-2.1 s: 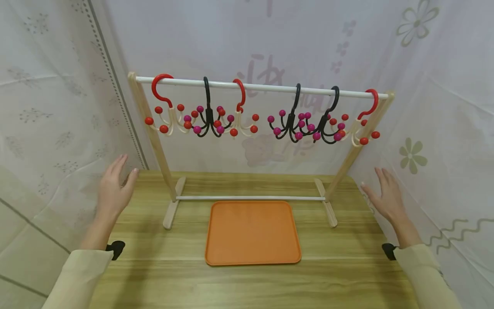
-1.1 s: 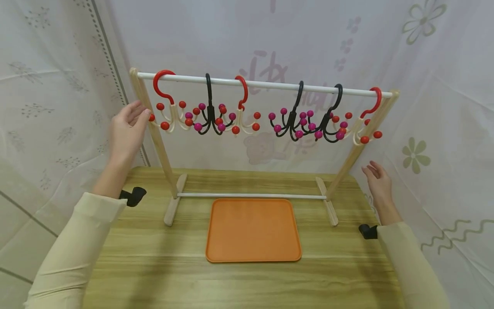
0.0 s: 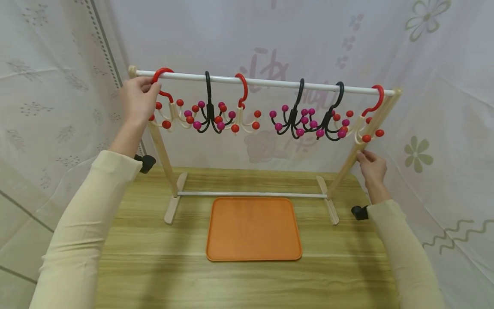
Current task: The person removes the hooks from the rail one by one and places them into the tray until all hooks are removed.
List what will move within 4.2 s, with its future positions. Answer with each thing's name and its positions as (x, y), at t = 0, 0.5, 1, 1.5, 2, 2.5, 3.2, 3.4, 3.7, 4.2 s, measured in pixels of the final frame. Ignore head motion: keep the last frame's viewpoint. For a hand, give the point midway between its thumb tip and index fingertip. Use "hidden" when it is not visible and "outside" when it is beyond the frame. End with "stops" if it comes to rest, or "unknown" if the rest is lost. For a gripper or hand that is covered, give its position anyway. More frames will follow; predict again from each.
red and cream multi-prong hook: (171, 106) (170, 107) (165, 101) (164, 108) (174, 130) (190, 153) (215, 180) (221, 188) (227, 197) (232, 208)
left hand: (151, 79) (153, 77) (149, 69) (147, 80) (159, 107) (177, 135) (207, 169) (213, 177) (220, 189) (225, 201)

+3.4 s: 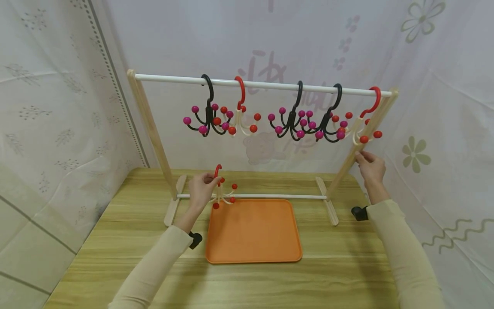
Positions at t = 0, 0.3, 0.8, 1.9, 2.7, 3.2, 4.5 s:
red and cream multi-prong hook: (220, 190) (226, 199) (231, 210) stops
left hand: (213, 179) (220, 191) (225, 203) (217, 185) (199, 125) (199, 99) (201, 92)

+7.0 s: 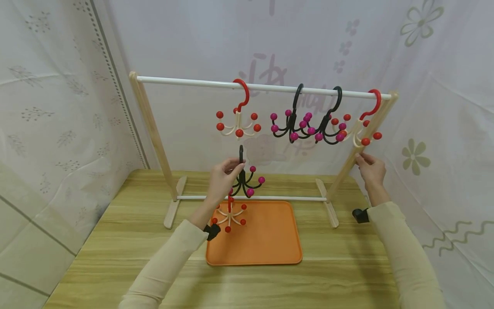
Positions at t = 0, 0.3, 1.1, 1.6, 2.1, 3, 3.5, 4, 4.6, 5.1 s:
black hook with magenta balls: (242, 175) (255, 187) (260, 208) (258, 213) stops
left hand: (238, 164) (253, 176) (259, 200) (257, 207) (257, 210) (249, 195) (229, 165) (176, 131) (146, 117) (141, 120)

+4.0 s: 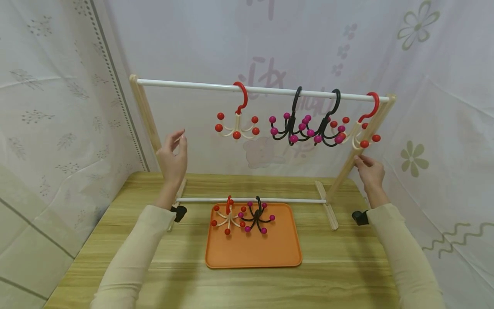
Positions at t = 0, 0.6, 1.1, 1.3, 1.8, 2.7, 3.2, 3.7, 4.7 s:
left hand: (176, 133) (146, 119) (141, 122) (143, 126) (145, 131) stops
right hand: (355, 155) (355, 155) (355, 155) (354, 155) (355, 156) (341, 159) (315, 151) (288, 140) (255, 114)

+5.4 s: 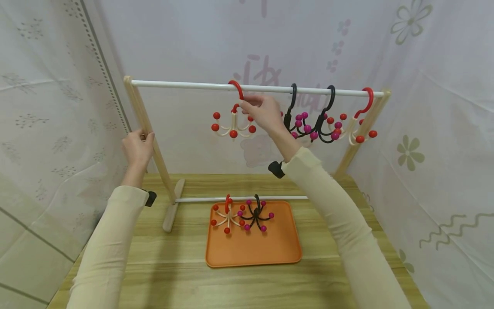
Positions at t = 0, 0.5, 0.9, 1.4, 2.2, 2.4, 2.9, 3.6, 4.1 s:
red and cream multi-prong hook: (234, 118) (235, 117) (236, 113) (237, 120) (253, 152) (258, 160) (269, 175) (281, 198) (283, 211)
right hand: (234, 100) (227, 99) (231, 93) (235, 103) (251, 139) (256, 147) (268, 163) (278, 189) (281, 205)

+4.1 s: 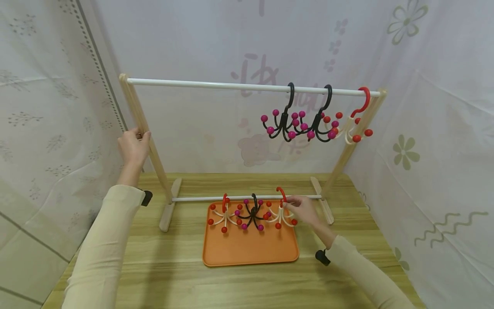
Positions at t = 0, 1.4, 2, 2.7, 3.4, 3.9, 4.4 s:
right hand: (278, 204) (276, 205) (288, 162) (292, 109) (284, 98) stops

